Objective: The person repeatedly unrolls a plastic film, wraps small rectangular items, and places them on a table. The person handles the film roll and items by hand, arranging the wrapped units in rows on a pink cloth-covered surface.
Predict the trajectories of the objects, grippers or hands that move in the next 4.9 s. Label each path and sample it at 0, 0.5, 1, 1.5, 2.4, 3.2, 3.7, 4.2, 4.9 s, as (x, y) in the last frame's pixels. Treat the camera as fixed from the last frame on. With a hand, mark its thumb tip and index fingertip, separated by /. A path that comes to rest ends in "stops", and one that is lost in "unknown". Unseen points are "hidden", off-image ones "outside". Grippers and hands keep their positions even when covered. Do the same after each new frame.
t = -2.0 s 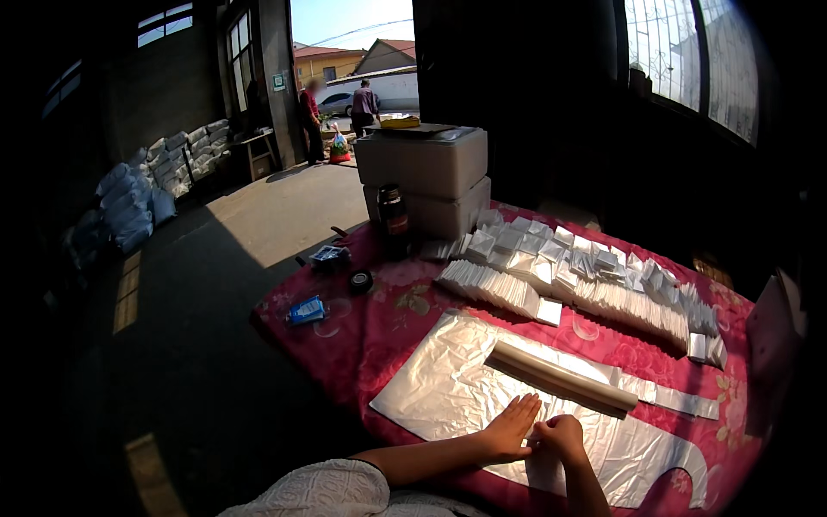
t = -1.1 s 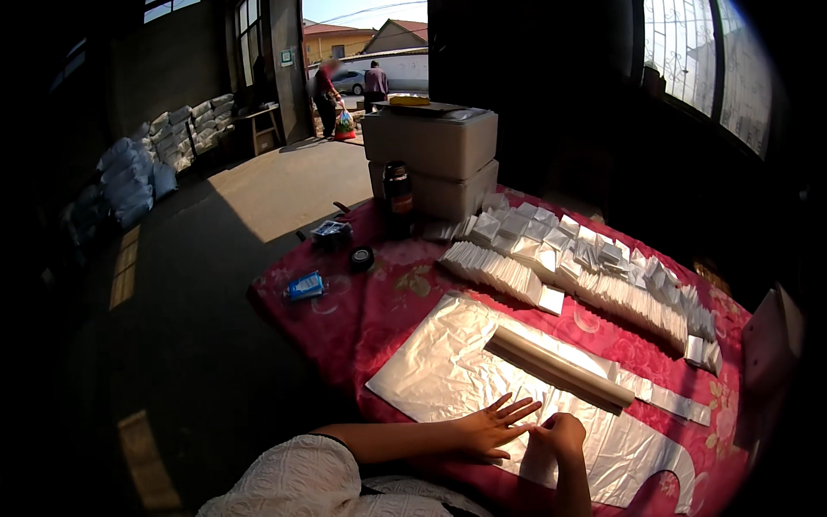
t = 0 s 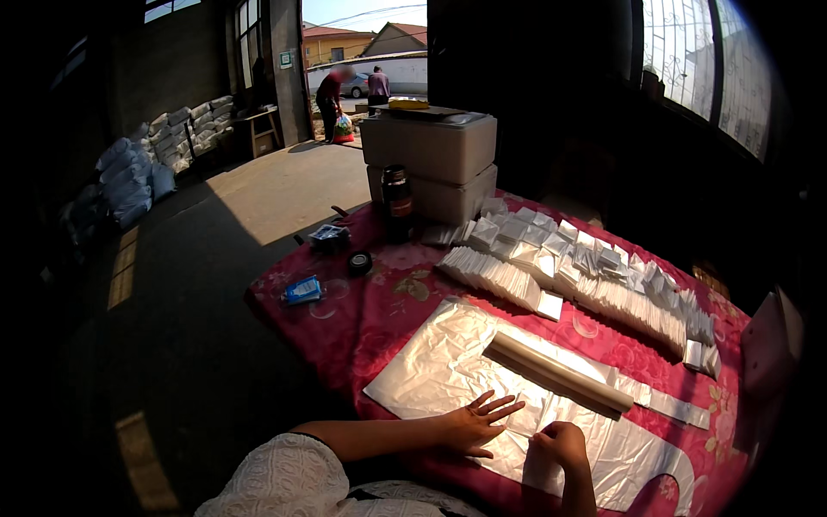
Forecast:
cream plastic rolling tube: (562, 370) (562, 370) (562, 370) (562, 370) (562, 370) (557, 437) (573, 449) (579, 457) (583, 451)
folded white plastic packet: (522, 430) (503, 433) (413, 462) (530, 348) (560, 307) stops
thin white plastic apron sheet: (468, 375) (468, 375) (468, 375) (468, 375) (468, 375) (468, 375) (468, 375) (550, 419) (524, 422)
left hand: (489, 457)/(501, 429) (476, 461)/(486, 444) (416, 476)/(415, 478) (442, 443)/(450, 410) (466, 448)/(479, 419) (549, 469)/(564, 427) (555, 490)/(578, 446) (568, 497)/(591, 459) (541, 464)/(535, 468)
right hand: (535, 437)/(544, 438) (496, 422)/(510, 394) (402, 482)/(410, 446) (540, 358)/(541, 361) (554, 331)/(569, 330) (554, 474)/(564, 457) (667, 475)/(677, 461) (683, 491)/(686, 488) (543, 498)/(555, 488)

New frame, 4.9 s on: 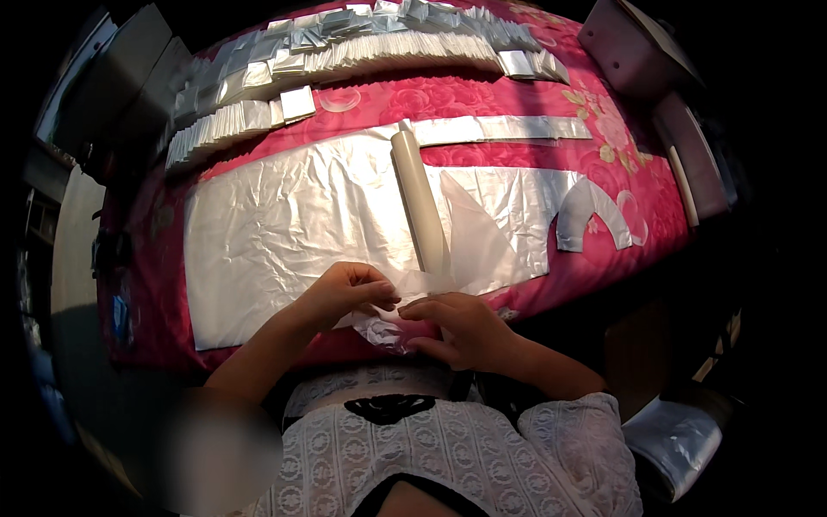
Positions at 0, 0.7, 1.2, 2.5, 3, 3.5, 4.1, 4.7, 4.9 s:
cream plastic rolling tube: (429, 239) (437, 248) (424, 252) (438, 247) (431, 249) (283, 282) (223, 283) (214, 251) (239, 225)
thin white plastic apron sheet: (375, 226) (372, 231) (354, 223) (344, 221) (324, 234) (278, 244) (252, 254) (242, 207) (263, 186)
left hand: (388, 286)/(389, 293) (279, 242)/(281, 220) (409, 258)/(399, 215) (422, 257)/(409, 211) (398, 257)/(371, 199) (170, 313)/(174, 276) (244, 367)/(200, 343) (243, 371)/(254, 339) (270, 330)/(255, 304)
right hand: (413, 333)/(418, 313) (446, 346)/(468, 333) (414, 236)/(443, 263) (212, 312)/(198, 271) (437, 266)/(419, 228) (270, 363)/(238, 341) (199, 302)/(186, 278) (176, 234)/(189, 225) (198, 218)/(213, 198)

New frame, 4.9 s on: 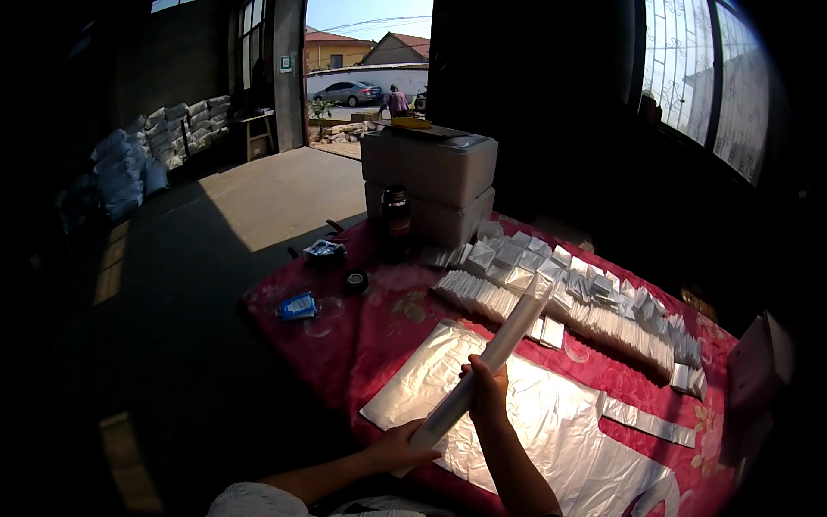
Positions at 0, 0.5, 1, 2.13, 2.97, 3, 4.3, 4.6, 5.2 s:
cream plastic rolling tube: (474, 379) (491, 389) (481, 419) (425, 469) (436, 473) (436, 473) (482, 460) (523, 444) (521, 448)
thin white plastic apron sheet: (488, 362) (503, 371) (495, 406) (458, 451) (470, 458) (470, 459) (519, 437) (531, 427) (526, 429)
left hand: (441, 454)/(433, 429) (463, 427)/(463, 417) (456, 452)/(456, 448) (397, 489)/(410, 492) (413, 488)/(427, 495) (414, 488)/(428, 496) (442, 457)/(470, 439) (482, 500)/(515, 474) outside/(504, 485)
right hand: (475, 358)/(482, 352) (488, 370)/(496, 359) (513, 374)/(520, 363) (512, 398)/(511, 405) (531, 421)/(530, 423) (531, 422)/(530, 424) (572, 393)/(572, 396) (561, 391)/(560, 395) (531, 469)/(534, 445)

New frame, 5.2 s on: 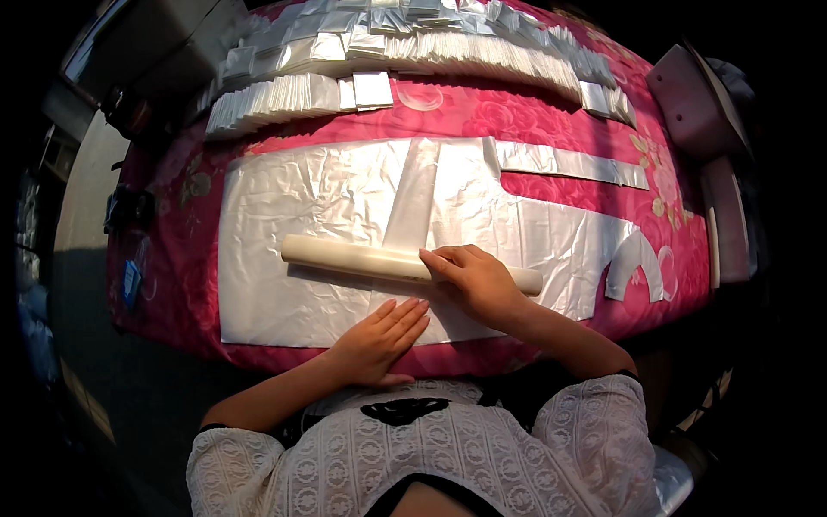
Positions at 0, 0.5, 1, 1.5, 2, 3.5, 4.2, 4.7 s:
cream plastic rolling tube: (411, 265) (469, 234) (399, 187) (428, 258) (399, 169) stops
thin white plastic apron sheet: (407, 233) (402, 265) (406, 255) (409, 240) (407, 264) (408, 248) (410, 246) (414, 299)
left hand: (416, 379)/(423, 318) (411, 373)/(417, 311) (434, 380)/(437, 327) (413, 377)/(425, 335) (402, 369)/(421, 346) (418, 314)/(407, 260) (396, 277)/(404, 248) (395, 320)/(404, 293)
right hand: (441, 287)/(424, 255) (509, 257)/(494, 227) (436, 187)/(409, 170) (472, 259)/(441, 237) (431, 172)/(409, 147) (423, 254)/(434, 270) (434, 250)/(411, 230) (440, 296)/(422, 287)

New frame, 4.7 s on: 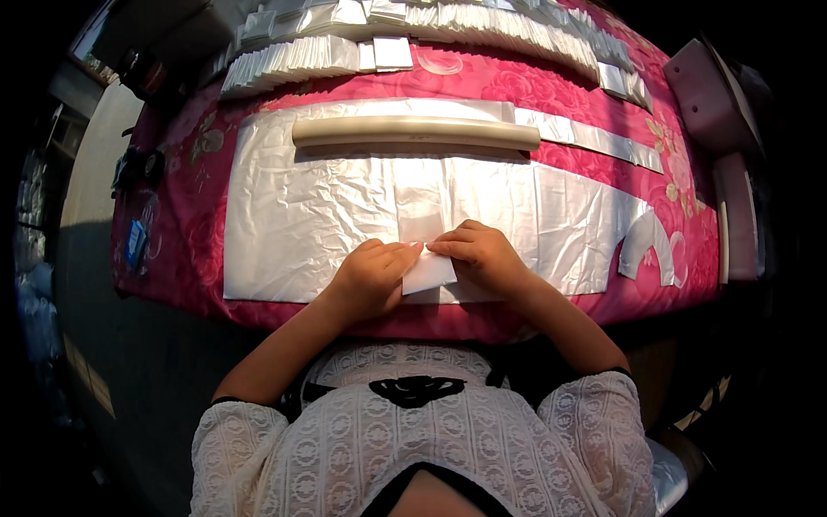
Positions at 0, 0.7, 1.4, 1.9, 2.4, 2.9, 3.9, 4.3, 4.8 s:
thin white plastic apron sheet: (426, 258) (417, 211) (435, 233) (441, 223) (441, 232) (434, 224) (419, 237) (375, 285) (362, 319)
left hand: (406, 279)/(417, 251) (403, 218)/(382, 170) (444, 257)/(419, 190) (454, 247)/(426, 185) (438, 281)/(442, 228) (414, 279)/(408, 240) (391, 337)/(391, 333) (386, 316)/(391, 322) (359, 331)/(360, 321)
right hand: (452, 258)/(435, 246) (433, 208)/(444, 227) (437, 233)/(453, 227) (442, 226)/(464, 218) (450, 223)/(471, 216) (456, 219)/(476, 214) (401, 228)/(406, 185) (366, 283)/(371, 229) (376, 321)/(371, 307)

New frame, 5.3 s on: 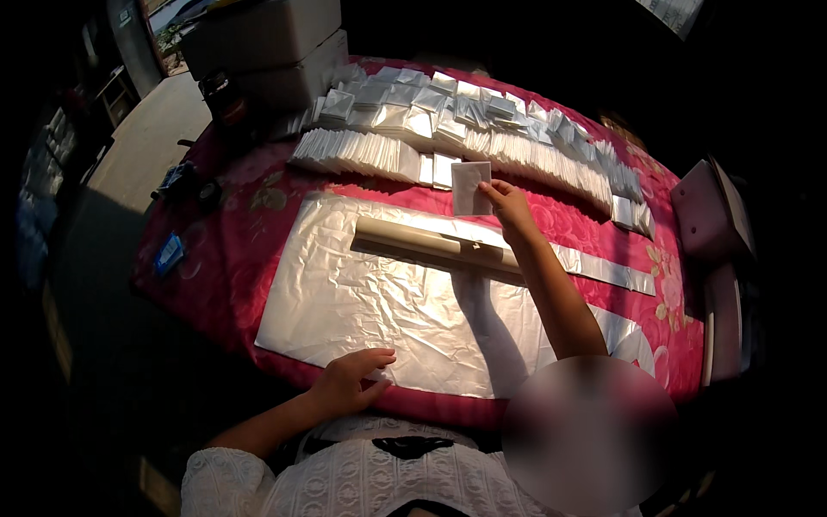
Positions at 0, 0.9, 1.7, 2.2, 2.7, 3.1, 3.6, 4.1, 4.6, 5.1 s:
cream plastic rolling tube: (452, 247) (459, 251) (486, 330) (485, 333) (485, 332) (485, 322) (483, 345) (524, 343) (530, 353) (513, 350)
left hand: (387, 385)/(392, 359) (405, 364)/(409, 343) (411, 337)/(413, 306) unknown
right hand: (479, 184)/(475, 184) (490, 272)/(493, 246) (480, 348)/(497, 320) (482, 343)/(501, 317) (484, 342)/(503, 329) (483, 345)/(511, 300) (479, 347)/(512, 301) (569, 355)/(582, 327) (600, 346)/(614, 326) (538, 252)/(541, 240)

